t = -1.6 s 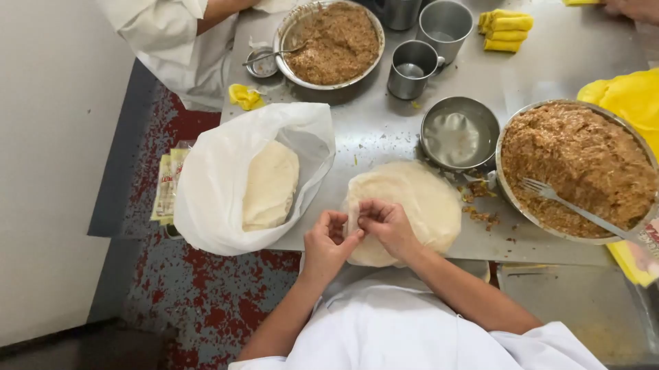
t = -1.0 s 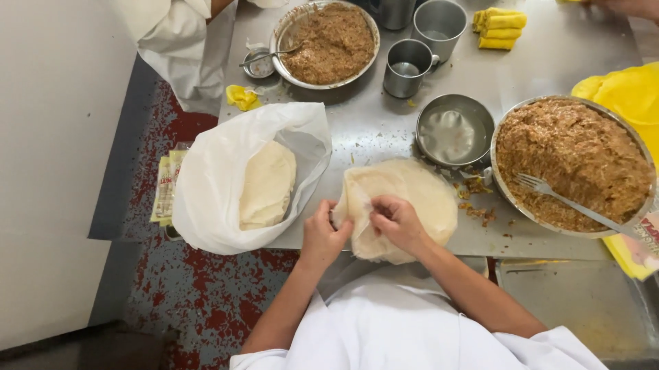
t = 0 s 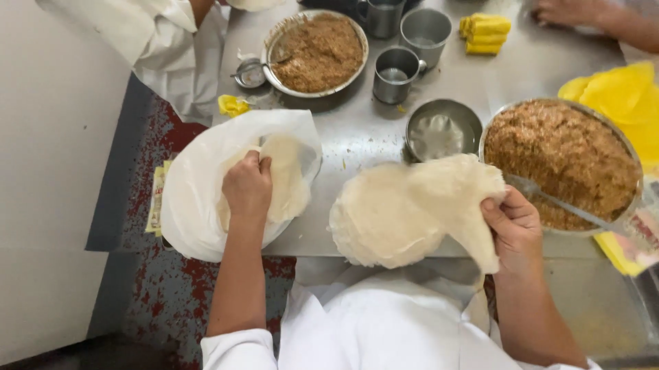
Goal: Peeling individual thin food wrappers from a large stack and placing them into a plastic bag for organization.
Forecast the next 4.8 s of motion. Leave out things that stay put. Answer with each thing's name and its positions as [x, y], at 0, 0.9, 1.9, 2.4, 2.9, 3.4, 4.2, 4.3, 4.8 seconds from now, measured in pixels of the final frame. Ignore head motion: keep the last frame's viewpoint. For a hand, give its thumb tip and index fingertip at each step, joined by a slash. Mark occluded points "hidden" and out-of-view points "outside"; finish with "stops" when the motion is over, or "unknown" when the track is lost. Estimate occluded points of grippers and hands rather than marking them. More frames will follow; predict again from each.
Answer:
thin round white wrapper: [459, 200] [384, 221] [386, 214] [377, 236] [373, 245] [421, 211] [384, 225] [384, 224] [388, 217]
thin round white wrapper: [280, 177] [316, 162] stops
thin round white wrapper: hidden hidden hidden hidden hidden [310, 206] [275, 197] stops
left hand: [266, 159]/[260, 166] [366, 264]/[358, 254] [366, 252]/[347, 236] [346, 243]/[353, 232] [351, 231]/[356, 233] [277, 194]/[276, 202] [352, 231]/[354, 231] [358, 233]/[354, 231] [365, 240]/[364, 237]
right hand: [485, 203]/[482, 187] [369, 251]/[366, 244] [371, 250]/[361, 245] [394, 216]/[380, 210] [381, 236]/[380, 225] [480, 215]/[481, 197] [374, 236]/[371, 227] [372, 234]/[370, 225] [370, 235]/[367, 232]

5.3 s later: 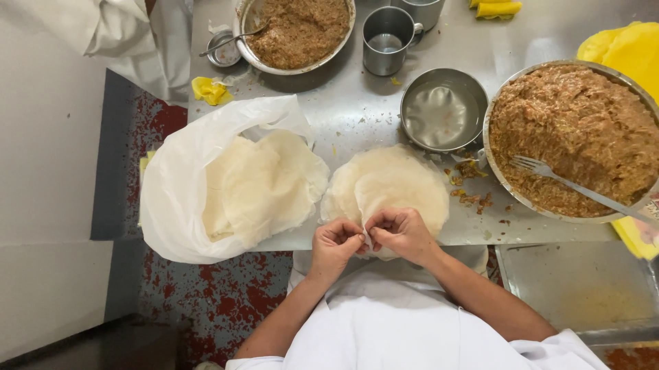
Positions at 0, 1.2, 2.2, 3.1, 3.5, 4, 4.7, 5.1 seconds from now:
thin round white wrapper: [385, 206] [387, 211] [383, 220] [387, 217] [389, 221] [392, 249] [387, 210] [384, 207]
left hand: [365, 237]/[363, 233] [357, 237]/[355, 235] [361, 244]/[357, 236] [365, 243]/[361, 237] [358, 233]/[363, 236] [350, 224]/[353, 216] [333, 207]/[342, 205] [365, 250]/[364, 246]
right hand: [371, 233]/[366, 230] [368, 252]/[365, 243] [366, 237]/[363, 233] [365, 240]/[365, 233] [369, 240]/[368, 235] [389, 237]/[396, 232] [429, 197]/[437, 191] [373, 239]/[371, 233]

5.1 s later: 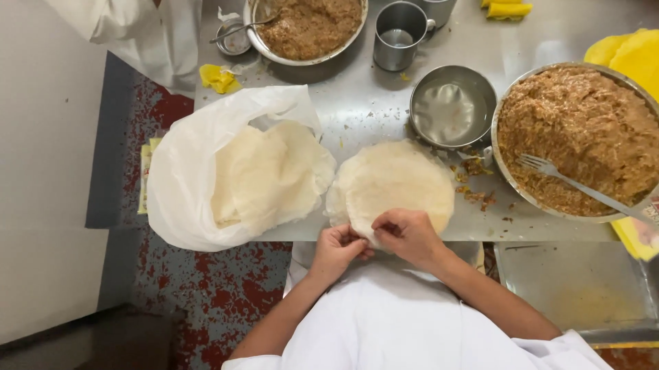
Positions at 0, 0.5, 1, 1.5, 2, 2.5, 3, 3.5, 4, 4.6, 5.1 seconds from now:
thin round white wrapper: [389, 200] [389, 200] [389, 198] [391, 199] [387, 202] [383, 208] [379, 207] [375, 210] [377, 214] [370, 220] [497, 205]
left hand: [368, 242]/[367, 239] [369, 237]/[368, 236] [370, 237]/[370, 237] [375, 237]/[374, 237] [368, 235]/[369, 235] [355, 228]/[359, 220] [352, 216]/[355, 204] [351, 223]/[355, 199] [347, 212]/[356, 199] [347, 202]/[350, 210] [269, 214]/[278, 222]
right hand: [377, 232]/[375, 225] [377, 231]/[373, 225] [374, 239]/[373, 232] [378, 238]/[376, 233] [385, 232]/[385, 230] [381, 222]/[376, 214] [372, 204]/[371, 204] [371, 197]/[371, 196] [387, 188]/[381, 181] [370, 222]/[367, 219] [493, 204]/[498, 176]

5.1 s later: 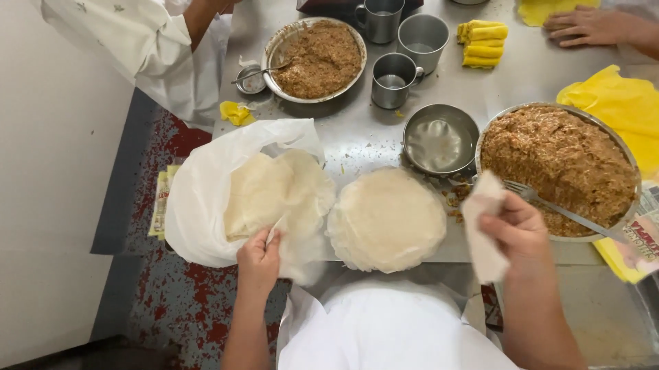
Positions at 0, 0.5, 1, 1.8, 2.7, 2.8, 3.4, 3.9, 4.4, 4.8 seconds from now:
thin round white wrapper: [485, 226] [411, 249] [387, 217] [387, 217] hidden hidden hidden hidden hidden hidden
thin round white wrapper: [301, 236] [292, 215] [279, 215] [279, 205] [377, 224] [377, 226] [377, 227] [375, 232] [375, 239] [376, 239]
left hand: [277, 232]/[285, 240] [350, 233]/[356, 206] [263, 244]/[262, 245] [290, 237]/[287, 234] [340, 240]/[341, 243] [348, 242]/[347, 244] [344, 245]/[347, 247] [350, 244]/[354, 236] [351, 234]/[354, 220] [350, 241]/[356, 225]
right hand: [481, 224]/[484, 199] [411, 221]/[407, 194] [305, 217]/[297, 213] [297, 223]/[295, 210] [409, 217]/[415, 175] [388, 231]/[384, 215] [378, 228]/[372, 224] [377, 224]/[369, 219] [368, 236]/[368, 221] [380, 211]/[378, 209]

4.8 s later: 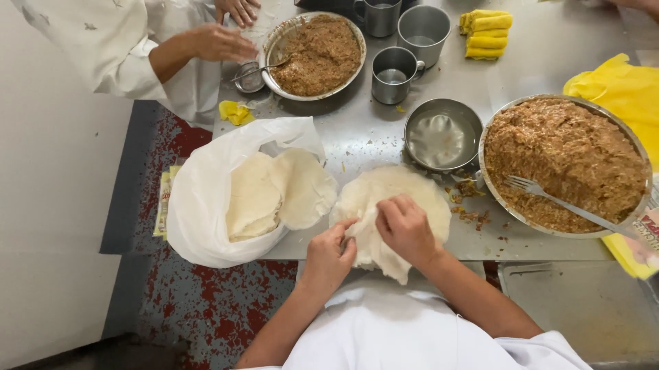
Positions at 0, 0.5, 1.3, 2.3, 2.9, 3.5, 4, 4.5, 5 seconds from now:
thin round white wrapper: hidden hidden [336, 229] [307, 205] [391, 241] [384, 227] stops
thin round white wrapper: [375, 238] [373, 243] [493, 235] [387, 220] hidden hidden hidden hidden hidden
left hand: [349, 241]/[355, 225] [344, 226]/[349, 222] [304, 221]/[305, 231] [323, 216]/[318, 200] [351, 234]/[357, 235] [345, 226]/[349, 229] [355, 232]/[354, 228] [362, 237]/[358, 235] [359, 236]/[359, 234]
right hand: [379, 210]/[377, 208] [390, 228]/[386, 214] [541, 219]/[541, 202] [425, 197]/[416, 189] [405, 227]/[401, 199] [357, 233]/[355, 226] [361, 235]/[358, 228] [359, 238]/[360, 230] [363, 238]/[364, 234]

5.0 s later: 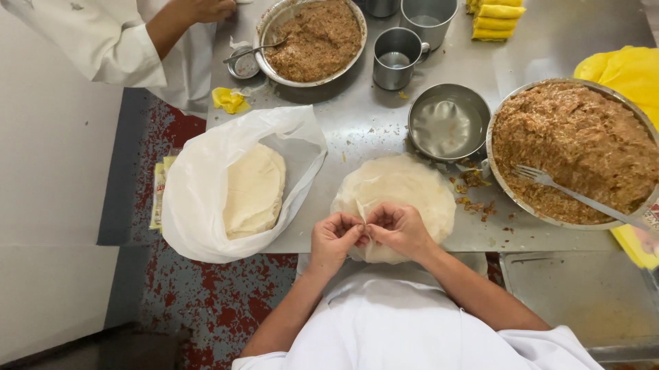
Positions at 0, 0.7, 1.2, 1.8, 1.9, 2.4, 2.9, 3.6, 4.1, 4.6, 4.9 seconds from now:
thin round white wrapper: hidden hidden hidden hidden hidden hidden [346, 233] [316, 241] [398, 220] [388, 219] [387, 216]
thin round white wrapper: [386, 216] [388, 219] [385, 220] [377, 224] [376, 235] [378, 234] [400, 242] [393, 212] hidden hidden hidden
left hand: [363, 227]/[363, 225] [368, 227]/[368, 228] [367, 226]/[366, 220] [335, 227]/[350, 211] [354, 224]/[366, 210] [355, 225]/[359, 217] [314, 198]/[314, 204] [318, 250]/[326, 263] [337, 219]/[356, 220] [360, 226]/[361, 226] [371, 252]/[367, 249]
right hand: [367, 229]/[368, 225] [375, 229]/[376, 226] [369, 228]/[372, 210] [410, 215]/[394, 202] [379, 230]/[374, 196] [384, 223]/[370, 215] [424, 216]/[420, 219] [411, 255]/[385, 232] [417, 194]/[418, 174] [374, 249]/[371, 231] [378, 242]/[375, 234]

